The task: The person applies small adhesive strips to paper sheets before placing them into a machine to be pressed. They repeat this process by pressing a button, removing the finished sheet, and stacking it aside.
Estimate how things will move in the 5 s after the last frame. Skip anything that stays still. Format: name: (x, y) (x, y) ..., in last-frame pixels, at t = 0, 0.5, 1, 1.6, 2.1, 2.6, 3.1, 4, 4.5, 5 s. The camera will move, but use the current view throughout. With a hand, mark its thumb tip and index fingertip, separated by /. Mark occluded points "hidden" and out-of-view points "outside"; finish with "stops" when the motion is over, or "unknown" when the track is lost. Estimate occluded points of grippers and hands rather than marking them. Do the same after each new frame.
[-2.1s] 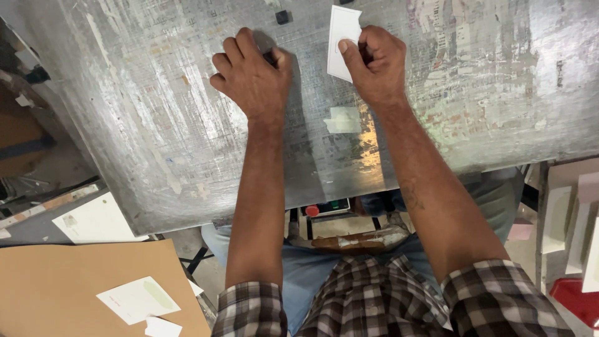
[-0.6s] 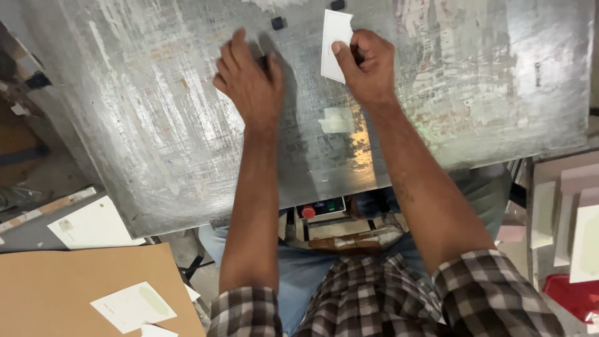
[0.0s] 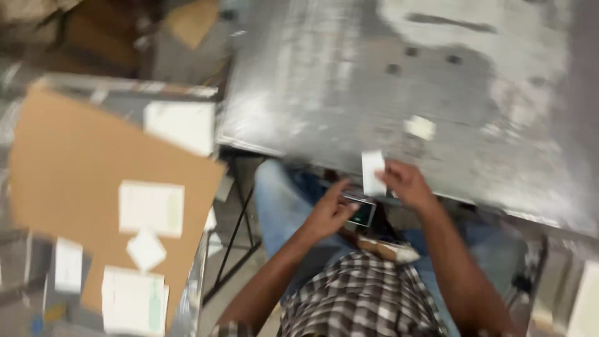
small white adhesive backing piece: (373, 173) (214, 198) hidden hidden hidden hidden hidden (131, 209) stops
Daily Plan sheet: hidden hidden outside outside outside outside (511, 186) (423, 146) (424, 161) (493, 116)
left hand: (357, 207)/(350, 183) (247, 187)/(244, 181) (225, 167)/(223, 157) (393, 223)/(399, 212) (382, 214)/(386, 206) (384, 217)/(389, 210) (411, 179)/(410, 140) (378, 144)/(382, 132) (377, 148)/(381, 145) (385, 163)/(394, 152)
right hand: (379, 174)/(376, 170) (375, 201)/(372, 189) (420, 217)/(424, 210) (573, 283)/outside outside outside (573, 250)/(571, 248) (462, 168)/(468, 164) (451, 184)/(470, 154) (500, 170)/(511, 143)

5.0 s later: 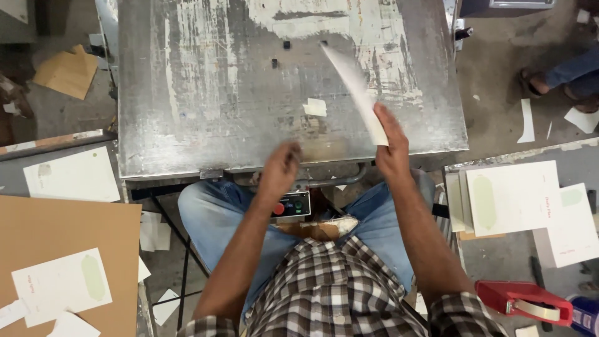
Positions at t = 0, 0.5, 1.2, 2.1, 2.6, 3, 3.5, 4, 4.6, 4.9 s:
Daily Plan sheet: (358, 92) (321, 103) (320, 94) (318, 77) (318, 77) (318, 77) (318, 77) (318, 77) (318, 77) (321, 83)
left hand: (294, 158)/(299, 146) (314, 225)/(314, 224) (314, 228)/(316, 223) (309, 226)/(309, 219) (310, 221)/(305, 216) (308, 219)/(306, 212) (309, 219)/(307, 213) (311, 221)/(307, 214) (306, 155)/(302, 154) (310, 123)/(310, 114)
right hand: (380, 132)/(378, 108) (341, 127)/(331, 112) (332, 133)/(325, 106) (317, 83)/(325, 60) (315, 198)/(312, 192) (314, 206)/(317, 202) (317, 206)/(317, 200) (319, 205)/(318, 201) (343, 164)/(340, 156) (351, 186)/(348, 179)

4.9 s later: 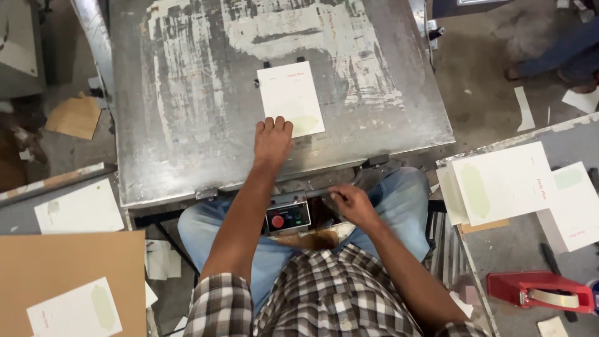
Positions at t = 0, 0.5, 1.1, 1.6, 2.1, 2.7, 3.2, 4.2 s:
Daily Plan sheet: (290, 99) (289, 94) (314, 156) (322, 157) (337, 165) (309, 173) (309, 192) (319, 205)
left hand: (287, 139)/(286, 130) (286, 131)/(287, 129) (324, 204)/(321, 199) (276, 175)/(259, 149) (284, 191)/(261, 155) (260, 189)/(231, 156) (259, 199)/(238, 164) (273, 209)/(258, 174)
right hand: (333, 196)/(330, 190) (337, 203)/(335, 196) (344, 178)/(341, 167) (365, 188)/(361, 169) (388, 199)/(385, 177) (370, 214)/(367, 190) (363, 200)/(367, 160) (364, 190)/(376, 147)

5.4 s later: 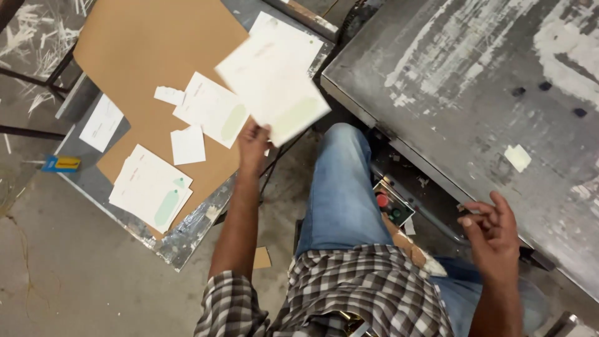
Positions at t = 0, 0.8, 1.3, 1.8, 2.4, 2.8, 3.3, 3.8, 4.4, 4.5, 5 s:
Daily Plan sheet: (272, 88) (216, 107) (240, 112) stops
Daily Plan sheet: outside outside outside outside outside outside outside outside (542, 184) (535, 164) (529, 132)
left hand: (268, 125)/(269, 122) (230, 132)/(210, 140) (231, 126)/(205, 127) unknown
right hand: (468, 221)/(493, 192) (444, 227)/(451, 202) (435, 224)/(438, 202) (572, 316)/(585, 317) (549, 298)/(580, 311) outside outside outside (534, 231)/(535, 209) (520, 211)/(522, 189) (514, 177)/(516, 159)

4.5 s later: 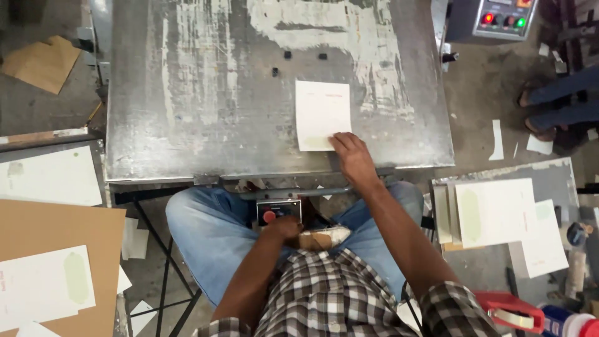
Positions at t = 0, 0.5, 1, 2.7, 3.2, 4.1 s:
Daily Plan sheet: (323, 115) (305, 93) (306, 92) (306, 92) (306, 92) (282, 119)
Daily Plan sheet: (495, 213) (495, 213) (495, 213) hidden (510, 190) (338, 110)
left hand: (301, 228)/(297, 228) (303, 229)/(300, 227) (303, 224)/(300, 224) (318, 207)/(321, 193) (327, 129)/(327, 121) (285, 158)/(287, 153)
right hand: (344, 153)/(332, 137) (324, 130)/(315, 116) (304, 121)/(315, 96) (458, 185)/(470, 182) (498, 215)/(494, 209) (357, 146)/(347, 130)

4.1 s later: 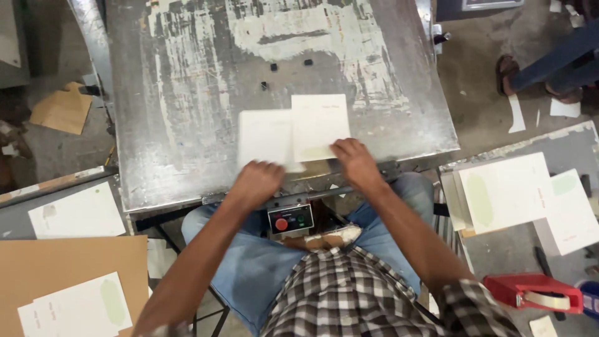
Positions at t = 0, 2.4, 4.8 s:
Daily Plan sheet: (507, 192) (523, 199) (302, 17)
left hand: (274, 179)/(275, 174) (190, 240)/(190, 225) unknown
right hand: (346, 160)/(334, 145) (473, 217)/(480, 206) (351, 131)/(354, 123)

